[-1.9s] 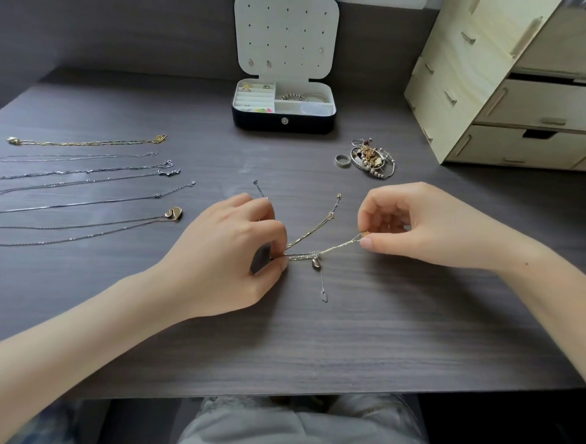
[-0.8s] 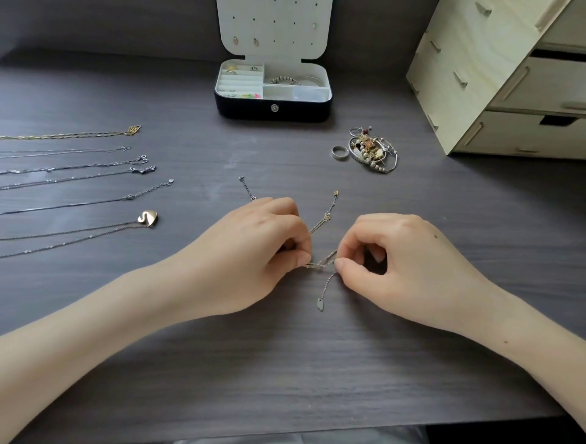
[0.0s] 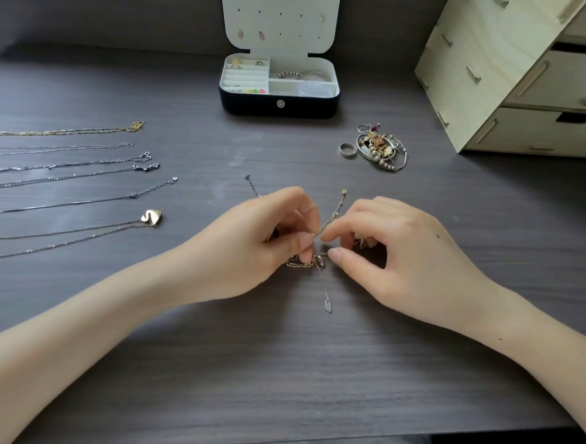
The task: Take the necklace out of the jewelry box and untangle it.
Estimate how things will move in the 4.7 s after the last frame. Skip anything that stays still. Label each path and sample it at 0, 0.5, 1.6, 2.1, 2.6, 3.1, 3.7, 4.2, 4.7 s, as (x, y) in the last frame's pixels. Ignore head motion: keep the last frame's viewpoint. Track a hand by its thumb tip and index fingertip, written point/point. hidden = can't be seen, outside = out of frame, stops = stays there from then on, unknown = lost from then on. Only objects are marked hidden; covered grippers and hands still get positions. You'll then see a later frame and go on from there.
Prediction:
gold necklace with flat pendant: (318, 251) (318, 250) (325, 232) (323, 247) (324, 247) (329, 250) (339, 245) (350, 246) (354, 240)
silver necklace with bead pendant: (309, 263) (304, 260) (322, 277) (315, 262) (316, 262) (310, 262) (325, 257) (322, 260) (317, 250)
left hand: (315, 237)/(317, 235) (292, 241)/(310, 244) (323, 237)/(318, 255) (323, 230)/(315, 253) (322, 229)/(317, 253) (322, 231)/(315, 254) (326, 237)/(323, 255) (323, 244)/(320, 261) (319, 222)/(309, 249)
right hand: (330, 250)/(323, 246) (321, 261)/(324, 260) (302, 257)/(327, 265) (322, 252)/(329, 265) (324, 252)/(326, 260) (337, 256)/(345, 255) (353, 243)/(358, 253) (372, 225)/(377, 227) (357, 239)/(358, 250)

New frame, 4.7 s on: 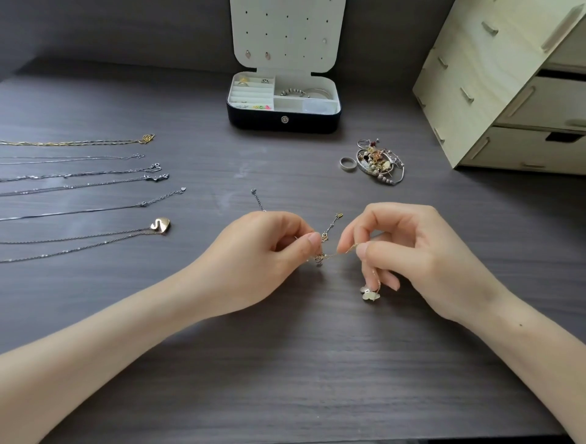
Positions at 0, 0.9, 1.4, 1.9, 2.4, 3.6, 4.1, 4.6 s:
gold necklace with flat pendant: (353, 250) (342, 271) (336, 267) (329, 264) (325, 260) (331, 256) (331, 263) (337, 265)
silver necklace with bead pendant: (318, 259) (312, 254) (315, 253) (314, 258) (310, 255) (324, 261) (320, 273) (328, 280)
left hand: (320, 232)/(311, 258) (324, 212)/(310, 257) (334, 212)/(319, 255) (338, 218)/(317, 263) (318, 201)/(328, 248) (326, 258)/(339, 261) (324, 254)/(326, 261) (330, 258)/(332, 263)
right hand: (356, 249)/(357, 259) (361, 285)/(374, 282) (353, 245)/(338, 243) (329, 253)/(333, 238) (332, 254)/(330, 234) (314, 263)/(329, 247) (323, 285)/(329, 260) (333, 287)/(343, 275)

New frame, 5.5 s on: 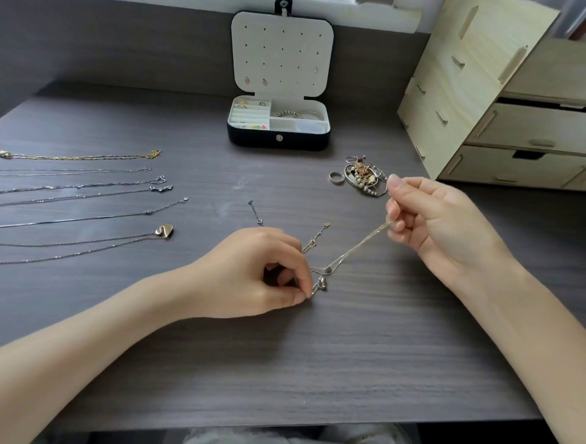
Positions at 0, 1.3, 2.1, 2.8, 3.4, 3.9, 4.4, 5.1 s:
gold necklace with flat pendant: (353, 249) (327, 259) (333, 261) (368, 222) (357, 226) (371, 225) stops
silver necklace with bead pendant: (316, 280) (273, 297) (267, 313) (245, 281) (225, 264) (218, 263) (130, 101) (126, 134)
left hand: (308, 294)/(314, 291) (294, 268)/(264, 269) (292, 270)/(297, 268) (229, 214)/(234, 208) (245, 187)/(244, 197) (273, 190)/(269, 202) (109, 110)/(110, 125) (98, 131)/(111, 131)
right hand: (383, 177)/(391, 191) (309, 273)/(319, 261) (316, 219)/(320, 232) (388, 171)/(400, 174) (374, 188)/(373, 199) (266, 207)/(261, 225) (234, 106)/(232, 126) (210, 142)/(209, 141)

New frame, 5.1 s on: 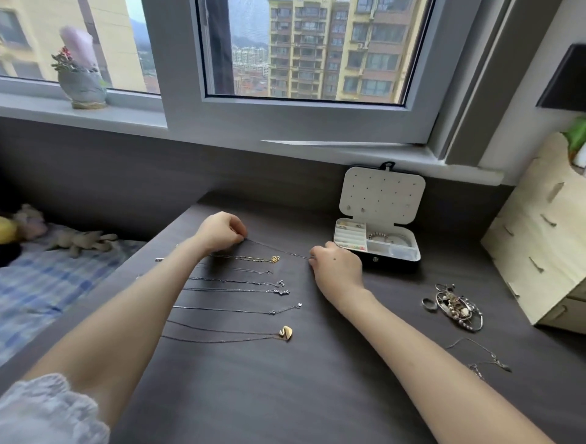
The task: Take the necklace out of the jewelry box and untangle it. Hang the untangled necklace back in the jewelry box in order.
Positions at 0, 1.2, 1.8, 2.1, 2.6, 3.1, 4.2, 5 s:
black jewelry box with white lining: (378, 222) (379, 221) (380, 218) (384, 214) (400, 218) stops
gold necklace with flat pendant: (476, 355) (476, 355) (476, 355) (476, 355) (476, 355) (451, 357) (463, 296) (449, 239)
left hand: (238, 236)/(245, 236) (350, 189)/(357, 168) (346, 169)/(355, 160) (350, 166)/(357, 163) (364, 242)/(376, 243) (433, 322)/(435, 323) (476, 261)/(489, 257) (429, 182)/(429, 195)
right hand: (318, 255)/(315, 252) (397, 173)/(395, 167) (385, 182)/(391, 181) (380, 229)/(388, 225) (442, 321)/(446, 324) (472, 342)/(482, 347) (487, 217)/(496, 227) (478, 180)/(477, 182)

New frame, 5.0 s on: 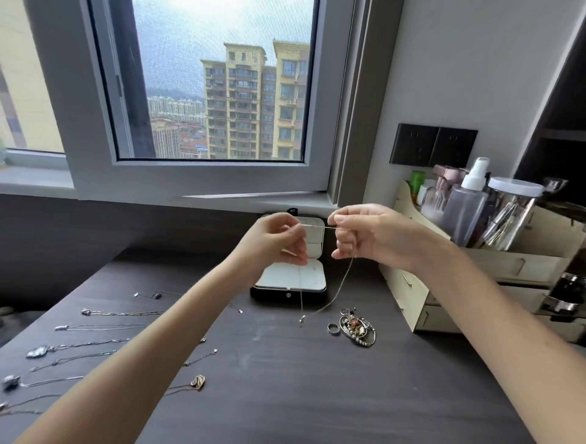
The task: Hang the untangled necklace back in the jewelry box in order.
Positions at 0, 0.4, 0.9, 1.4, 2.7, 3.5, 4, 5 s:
black jewelry box with white lining: (293, 267) (293, 267) (292, 254) (295, 268) (290, 271) (291, 272) (291, 271) (293, 260)
gold necklace with flat pendant: (325, 270) (304, 234) (306, 202) (302, 213) (298, 245) (295, 249) (293, 249) (297, 238)
left hand: (303, 228)/(303, 238) (283, 217)/(290, 222) (279, 248)/(283, 247) (286, 260)/(289, 260) (288, 233)/(287, 237) (284, 243)/(276, 250) (276, 255)/(281, 255) (270, 255)/(276, 250)
right hand: (327, 225)/(329, 226) (299, 182)/(296, 190) (309, 157)/(304, 163) (303, 161)/(299, 166) (294, 229)/(292, 236) (307, 249)/(300, 249) (306, 250)/(299, 238) (332, 227)/(331, 222)

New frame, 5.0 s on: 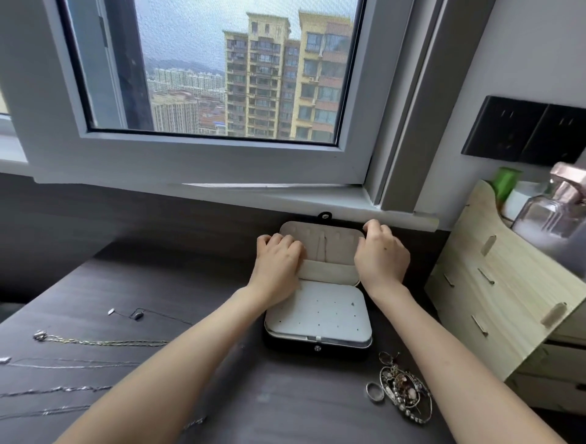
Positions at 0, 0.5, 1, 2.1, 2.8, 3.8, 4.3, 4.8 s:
black jewelry box with white lining: (320, 286) (313, 303) (313, 303) (313, 303) (313, 303) (320, 285) stops
silver necklace with bead pendant: (163, 315) (163, 315) (212, 322) (233, 303) (284, 257) (314, 217) (310, 210) (303, 245)
left hand: (287, 266)/(296, 260) (220, 291)/(230, 295) (225, 326)/(223, 319) (248, 270)/(246, 274) (279, 221)/(281, 222) (281, 265)/(288, 263) (295, 267)/(288, 268) (294, 265)/(288, 268)
right hand: (372, 236)/(370, 229) (241, 372)/(254, 354) (227, 312)/(234, 310) (261, 248)/(257, 259) (280, 227)/(283, 227) (308, 145)/(306, 153) (318, 127)/(315, 135) (299, 215)/(302, 229)

